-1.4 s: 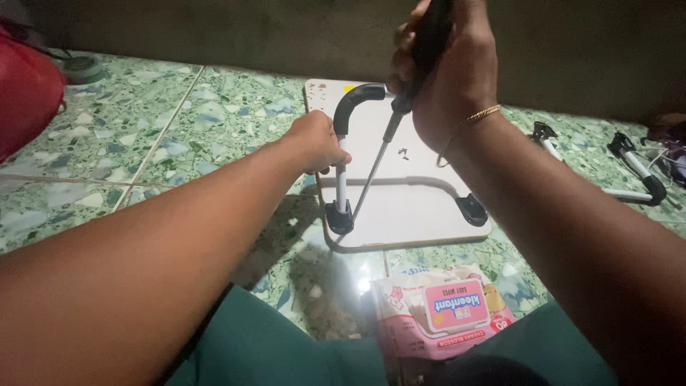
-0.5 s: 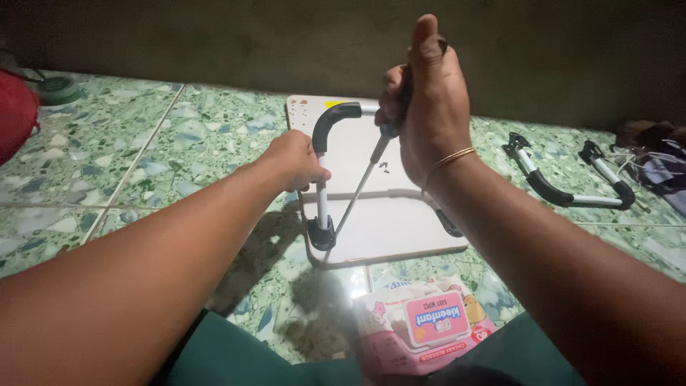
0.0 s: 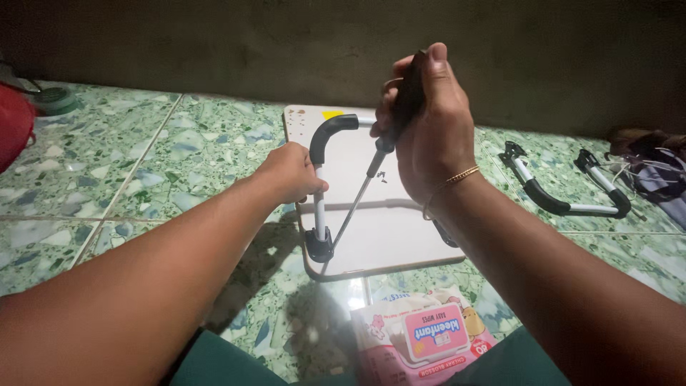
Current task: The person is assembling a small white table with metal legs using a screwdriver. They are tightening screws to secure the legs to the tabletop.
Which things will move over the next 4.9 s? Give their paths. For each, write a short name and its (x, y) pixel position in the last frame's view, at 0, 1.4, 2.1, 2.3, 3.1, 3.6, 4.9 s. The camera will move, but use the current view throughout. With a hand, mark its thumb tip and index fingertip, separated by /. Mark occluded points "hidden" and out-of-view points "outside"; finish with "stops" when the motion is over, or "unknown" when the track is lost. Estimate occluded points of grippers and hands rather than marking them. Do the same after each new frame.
right hand: (446, 32)/(403, 72) (445, 43)/(405, 70) (422, 49)/(395, 66) (417, 56)/(408, 71) (432, 47)/(410, 56) (425, 25)/(382, 91) (444, 39)/(419, 68)

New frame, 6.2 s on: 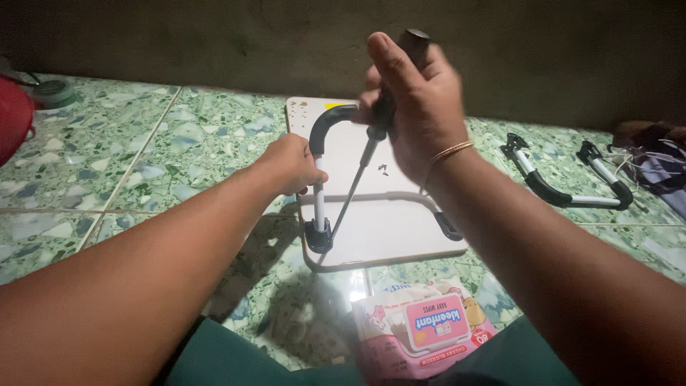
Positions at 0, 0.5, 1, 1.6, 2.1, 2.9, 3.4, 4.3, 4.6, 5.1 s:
right hand: (380, 41)/(391, 58) (364, 49)/(379, 60) (370, 54)/(385, 59) (385, 42)/(376, 59) (401, 44)/(378, 57) (392, 50)/(398, 65) (369, 50)/(393, 59) (377, 47)/(389, 59) (371, 36)/(356, 50) (402, 37)/(394, 40)

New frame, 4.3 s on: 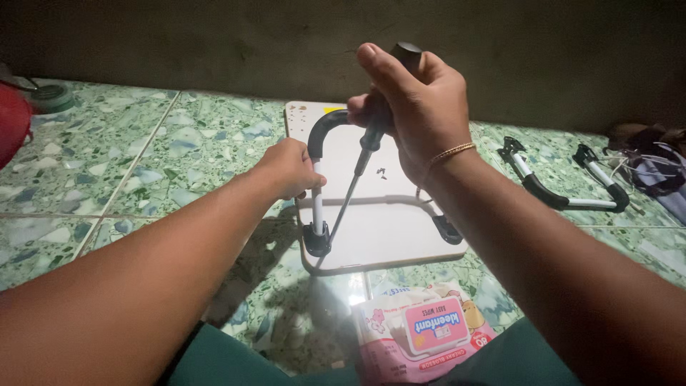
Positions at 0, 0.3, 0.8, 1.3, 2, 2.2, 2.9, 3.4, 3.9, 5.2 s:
left hand: (324, 181)/(309, 177) (324, 181)/(308, 177) (326, 181)/(309, 176) (322, 179)/(309, 177) (321, 182)/(318, 185) stops
right hand: (375, 52)/(387, 64) (370, 42)/(354, 55) (400, 42)/(392, 45) (378, 85)/(382, 81) (378, 106)/(373, 87) (359, 103)/(369, 90) (357, 104)/(376, 92) (361, 110)/(360, 99) (349, 107)/(375, 97) (361, 115)/(370, 100)

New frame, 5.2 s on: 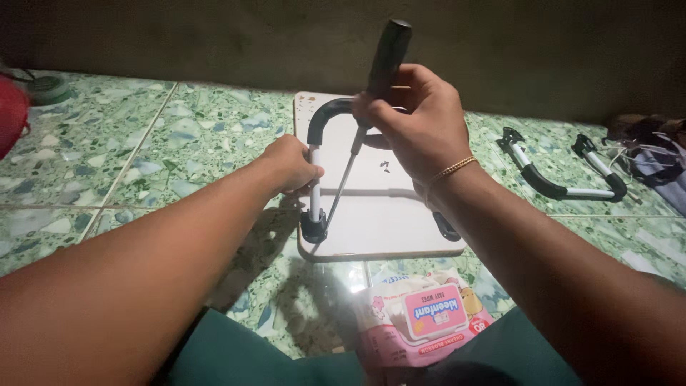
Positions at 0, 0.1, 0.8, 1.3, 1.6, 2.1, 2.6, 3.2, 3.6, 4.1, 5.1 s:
right hand: (361, 103)/(370, 88) (358, 110)/(372, 99) (368, 103)/(378, 102) (361, 114)/(367, 104) (367, 108)/(380, 87) (359, 110)/(361, 101) (354, 110)/(366, 103) (367, 108)/(385, 103) (356, 103)/(357, 94) (365, 109)/(371, 100) (351, 108)/(346, 102)

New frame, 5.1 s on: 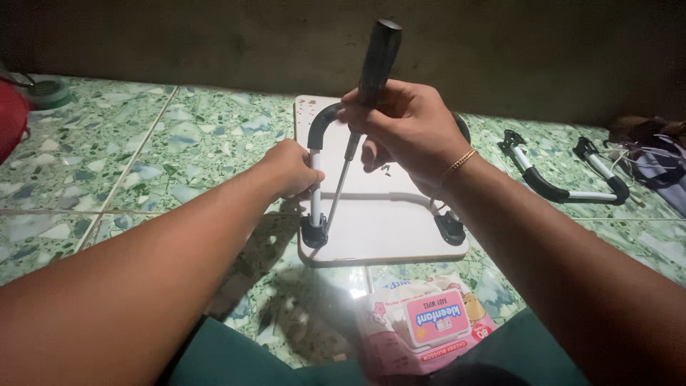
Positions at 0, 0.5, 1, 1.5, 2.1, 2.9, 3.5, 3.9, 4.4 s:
black-handled screwdriver: (357, 129) (356, 127) (355, 129) (351, 129) (367, 133) (379, 139) (377, 137) (373, 139) (371, 135)
right hand: (350, 113)/(345, 106) (357, 115)/(360, 102) (353, 104)/(356, 101) (346, 111)/(351, 108) (353, 120)/(375, 112) (359, 121)/(379, 98) (358, 121)/(378, 101) (350, 124)/(380, 131) (361, 116)/(378, 116)

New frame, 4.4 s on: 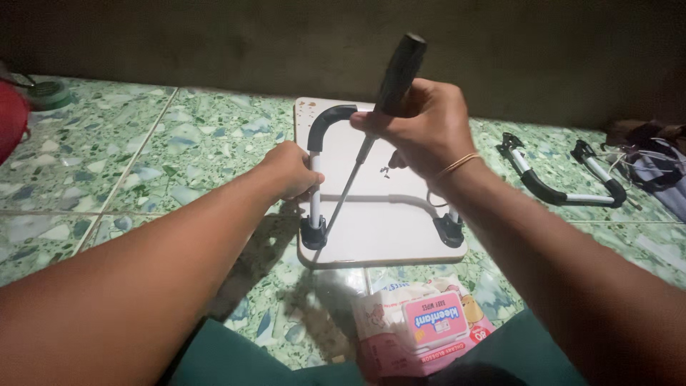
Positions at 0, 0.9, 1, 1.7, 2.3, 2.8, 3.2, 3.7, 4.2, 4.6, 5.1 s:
right hand: (360, 119)/(376, 119) (360, 116)/(378, 115) (361, 114)/(381, 111) (363, 122)/(374, 110) (371, 127)/(364, 108) (360, 120)/(376, 114) (353, 110)/(376, 117) (382, 118)/(396, 122) (378, 121)/(368, 110) (379, 114)/(387, 106) (371, 109)/(371, 99)

